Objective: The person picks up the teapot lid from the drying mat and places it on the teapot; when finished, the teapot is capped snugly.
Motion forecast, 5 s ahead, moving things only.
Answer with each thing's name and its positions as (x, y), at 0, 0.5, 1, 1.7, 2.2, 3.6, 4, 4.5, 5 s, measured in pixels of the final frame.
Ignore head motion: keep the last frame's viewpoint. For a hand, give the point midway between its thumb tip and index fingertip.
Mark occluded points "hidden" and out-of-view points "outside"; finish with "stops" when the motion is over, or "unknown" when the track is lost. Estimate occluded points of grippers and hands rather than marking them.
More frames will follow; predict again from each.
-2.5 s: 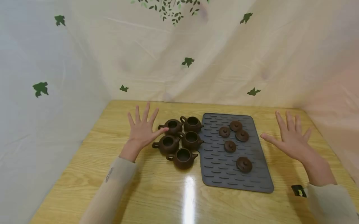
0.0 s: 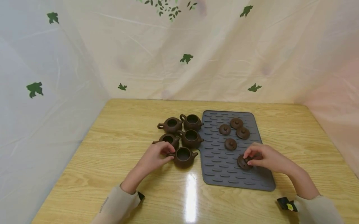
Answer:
brown clay teapot lid: (245, 162) (239, 159) (227, 153) (210, 149) (197, 149) (185, 155) stops
left hand: (175, 155) (175, 155) (175, 156) (175, 156) (175, 156) (177, 159) (175, 157) (172, 154) (169, 151)
right hand: (245, 160) (240, 156) (228, 152) (210, 148) (198, 148) (185, 155) (185, 155) (192, 151) (203, 146)

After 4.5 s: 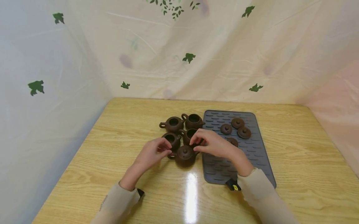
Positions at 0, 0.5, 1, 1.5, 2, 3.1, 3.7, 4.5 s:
brown clay teapot lid: (233, 142) (233, 142) (233, 142) (233, 142) (233, 142) (231, 143) (230, 143) (222, 141)
left hand: (172, 150) (169, 147) (166, 142) (164, 140) stops
right hand: (192, 147) (203, 143) (211, 140) (219, 139) (226, 138) (233, 143) (232, 143) (223, 142)

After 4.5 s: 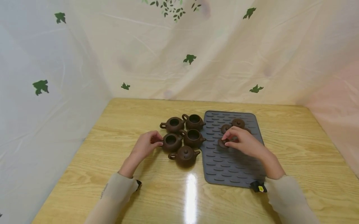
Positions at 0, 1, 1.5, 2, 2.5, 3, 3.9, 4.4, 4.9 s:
brown clay teapot lid: (223, 142) (202, 138) (184, 137) (174, 137) (171, 139) stops
left hand: (163, 142) (163, 142) (163, 142) (163, 142) (163, 142) (163, 141) (164, 132) (165, 126) (166, 124)
right hand: (225, 143) (203, 138) (185, 136) (175, 136) (172, 137) (171, 138) (184, 132) (204, 127) (218, 125)

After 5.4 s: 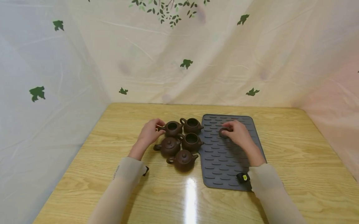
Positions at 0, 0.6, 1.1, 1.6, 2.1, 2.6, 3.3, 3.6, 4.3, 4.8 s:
brown clay teapot lid: (224, 133) (224, 132) (217, 127) (204, 121) (189, 122) (178, 125) (173, 128) stops
left hand: (165, 128) (165, 129) (164, 129) (165, 129) (165, 129) (165, 130) (166, 130) (166, 130) (169, 126) (174, 128)
right hand: (223, 129) (226, 131) (219, 126) (205, 120) (190, 121) (178, 123) (174, 125) (173, 126) (185, 120) (200, 120)

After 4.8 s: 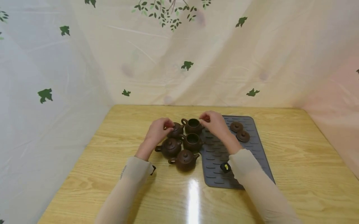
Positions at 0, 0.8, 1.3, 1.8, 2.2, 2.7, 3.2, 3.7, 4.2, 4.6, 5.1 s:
brown clay teapot lid: (243, 136) (243, 136) (243, 136) (242, 136) (243, 136) (236, 134) (224, 132) (216, 132) (208, 132) (201, 133) (196, 135)
left hand: (174, 127) (182, 132) (184, 135) stops
right hand: (200, 120) (225, 124) (235, 126) (241, 132) (243, 134) (236, 133) (224, 131) (216, 130) (209, 130) (203, 131) (197, 133)

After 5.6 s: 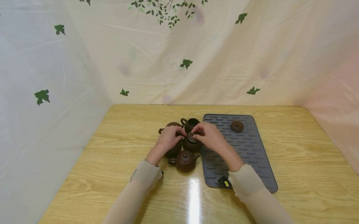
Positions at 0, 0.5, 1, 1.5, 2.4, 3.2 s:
brown clay teapot lid: (237, 126) (237, 126) (237, 126) (236, 126) (236, 125) (216, 120)
left hand: (185, 136) (185, 136) (185, 128) (186, 121) stops
right hand: (193, 135) (191, 137) (198, 133) (228, 121) (238, 125) (218, 120)

